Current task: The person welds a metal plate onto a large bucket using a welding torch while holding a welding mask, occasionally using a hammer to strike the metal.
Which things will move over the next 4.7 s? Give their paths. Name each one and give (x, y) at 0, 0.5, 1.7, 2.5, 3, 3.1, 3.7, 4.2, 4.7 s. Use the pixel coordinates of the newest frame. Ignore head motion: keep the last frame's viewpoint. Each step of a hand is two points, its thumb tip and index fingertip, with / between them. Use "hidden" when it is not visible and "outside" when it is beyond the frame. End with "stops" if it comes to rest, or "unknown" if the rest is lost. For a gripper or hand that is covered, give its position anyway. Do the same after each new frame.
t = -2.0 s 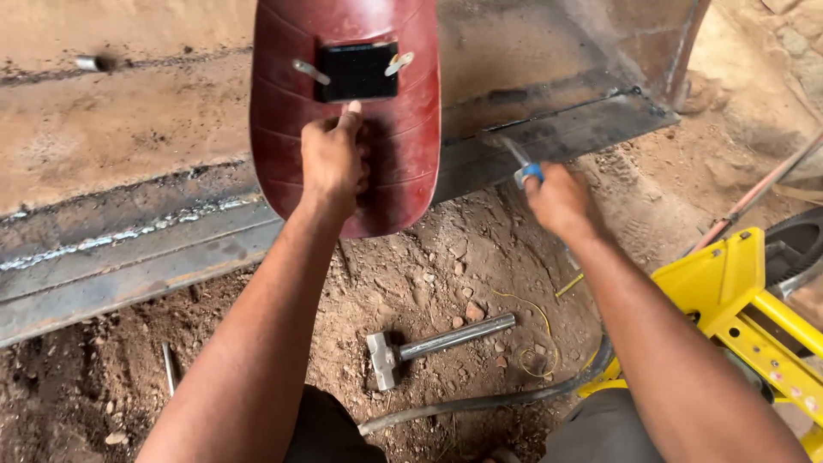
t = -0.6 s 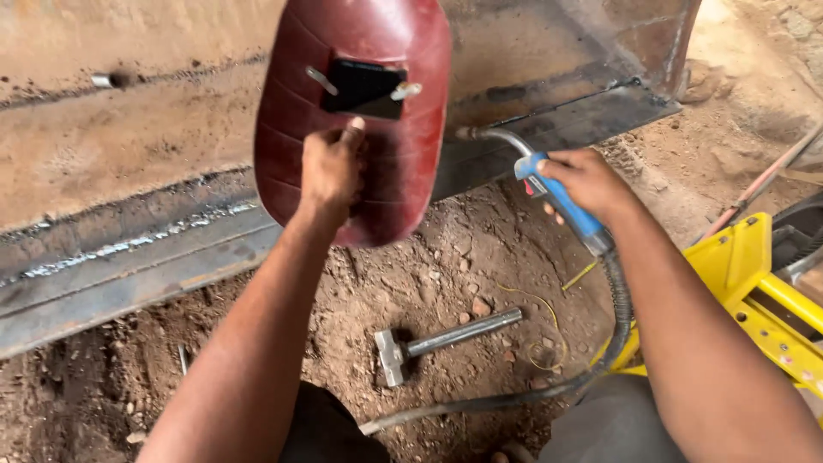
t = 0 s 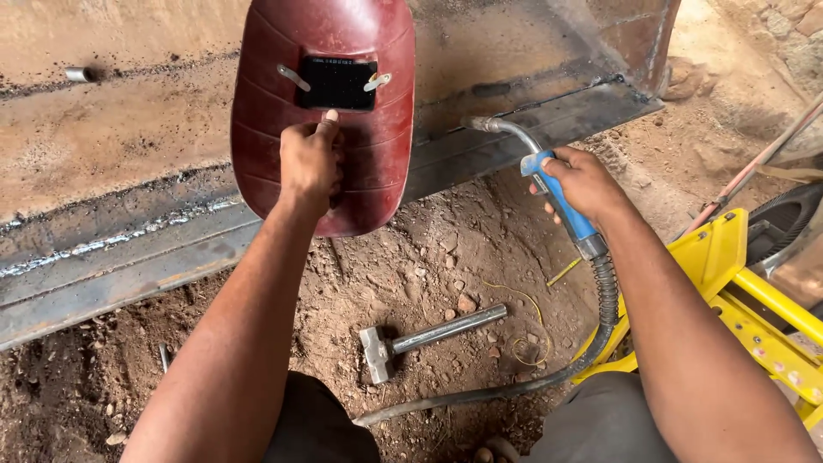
red handheld welding mask: (325, 105) (325, 107) (432, 148) (441, 160) stops
blue-handled welding torch: (544, 171) (541, 172) (549, 197) (558, 217) stops
left hand: (334, 111)/(338, 141) (335, 110)/(339, 142) (419, 160)/(404, 180) (430, 176)/(414, 191) stops

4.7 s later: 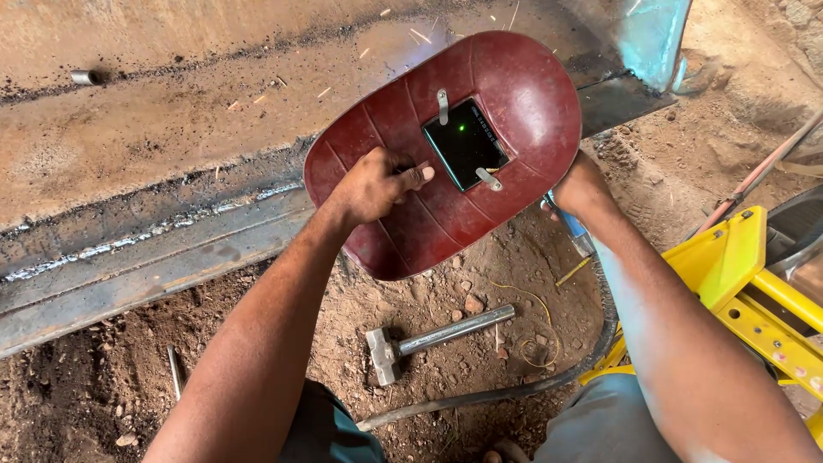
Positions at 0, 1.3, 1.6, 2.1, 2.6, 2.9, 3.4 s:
red handheld welding mask: (442, 153) (348, 109) (399, 122) (453, 152) (442, 148) stops
blue-handled welding torch: (563, 212) (546, 170) (545, 171) (561, 209) (552, 197) stops
left hand: (433, 170)/(416, 186) (356, 118)/(358, 146) (392, 135)/(389, 163) (444, 170)/(422, 191) (436, 167)/(415, 191) stops

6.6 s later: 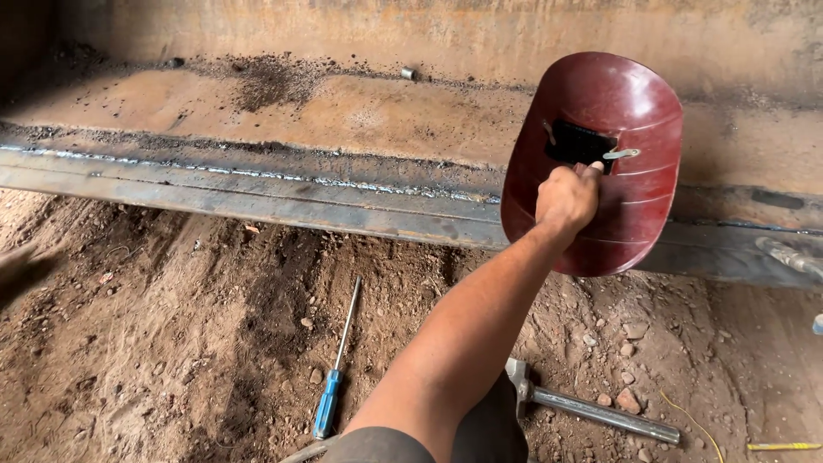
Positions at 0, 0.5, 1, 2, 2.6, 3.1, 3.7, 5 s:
red handheld welding mask: (593, 165) (591, 166) (587, 169) (563, 185) (565, 180) (564, 183) (557, 183) outside
blue-handled welding torch: hidden hidden outside (822, 349) outside outside outside (787, 346)
left hand: (599, 163)/(574, 182) (599, 166)/(572, 185) (596, 169)/(570, 185) (576, 181)/(546, 197) (580, 179)/(554, 207) (579, 183)/(552, 204) (569, 186)/(542, 203) outside

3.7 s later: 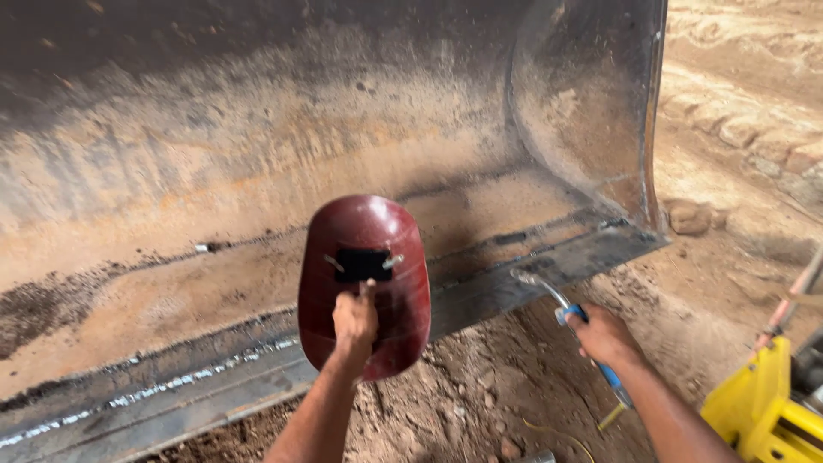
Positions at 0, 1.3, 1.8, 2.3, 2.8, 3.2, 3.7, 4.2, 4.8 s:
red handheld welding mask: (364, 286) (252, 24) (376, 227) (330, 282) (334, 282) (338, 280) stops
blue-handled welding torch: (574, 315) (565, 322) (586, 303) (600, 303) (587, 296) (587, 302) (586, 303) stops
left hand: (372, 284)/(362, 305) (244, 81)/(263, 99) (383, 249)/(385, 267) (343, 275)/(348, 293) (348, 273)/(349, 293) (351, 272)/(353, 291) stops
right hand: (569, 319)/(578, 324) (564, 326)/(569, 331) (584, 304)/(593, 310) (595, 304)/(600, 307) (582, 299)/(589, 291) (584, 304)/(590, 297) (582, 306)/(587, 302) (579, 307)/(586, 305) (577, 308)/(583, 308)

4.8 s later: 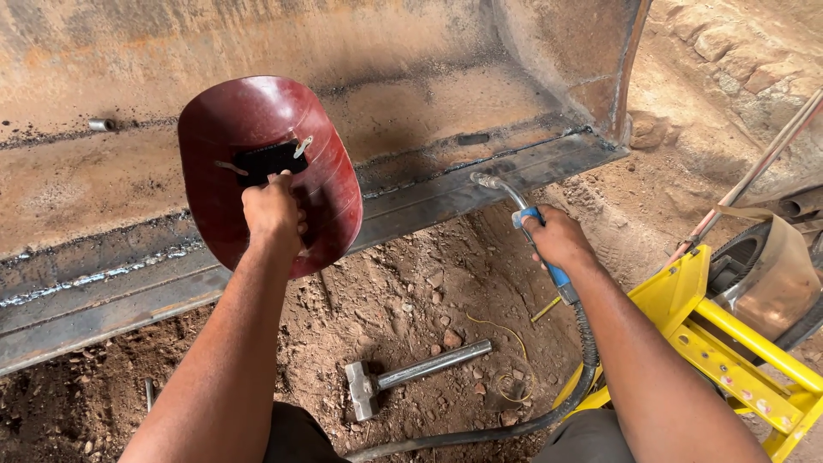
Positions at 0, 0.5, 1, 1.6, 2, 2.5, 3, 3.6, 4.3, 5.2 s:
red handheld welding mask: (270, 177) (273, 176) (274, 176) (281, 179) (281, 179) (282, 173) (282, 178) (288, 176) (283, 175) (281, 176)
blue-handled welding torch: (529, 219) (528, 219) (529, 219) (532, 219) (531, 218) (530, 219) (529, 219) (524, 222) (518, 210) (497, 208)
right hand: (524, 220)/(529, 221) (524, 221)/(528, 220) (526, 222)/(530, 220) (527, 222)/(532, 222) (527, 219)/(532, 223) (525, 222)/(532, 221) (524, 220)/(530, 224) (516, 226)/(523, 225) (511, 218)/(512, 216) (492, 218)/(496, 205)

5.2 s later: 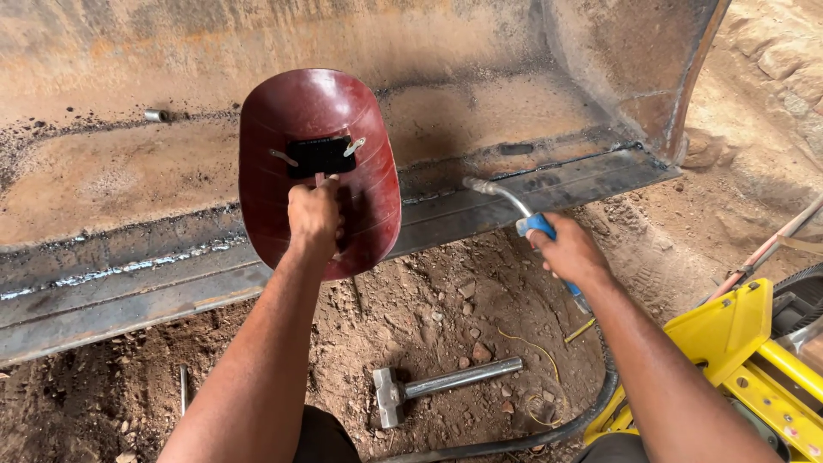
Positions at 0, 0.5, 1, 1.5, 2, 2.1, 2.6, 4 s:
red handheld welding mask: (319, 174) (316, 171) (316, 171) (318, 171) (350, 175) (408, 202) (386, 394) (399, 402)
blue-handled welding torch: (536, 226) (581, 227) (576, 230) (573, 231) (571, 234) (573, 241) (556, 235) (541, 232)
left hand: (335, 176)/(332, 198) (332, 175)/(332, 197) (335, 174)/(332, 196) (335, 174)/(333, 195) (345, 176)/(350, 194) (351, 203)/(356, 214) (410, 367)/(421, 331) outside
right hand: (530, 236)/(535, 222) (571, 234)/(575, 230) (569, 235)/(574, 234) (565, 236)/(570, 238) (564, 241)/(570, 240) (563, 244)/(570, 242) (548, 243)/(551, 240) (533, 239)/(540, 235)

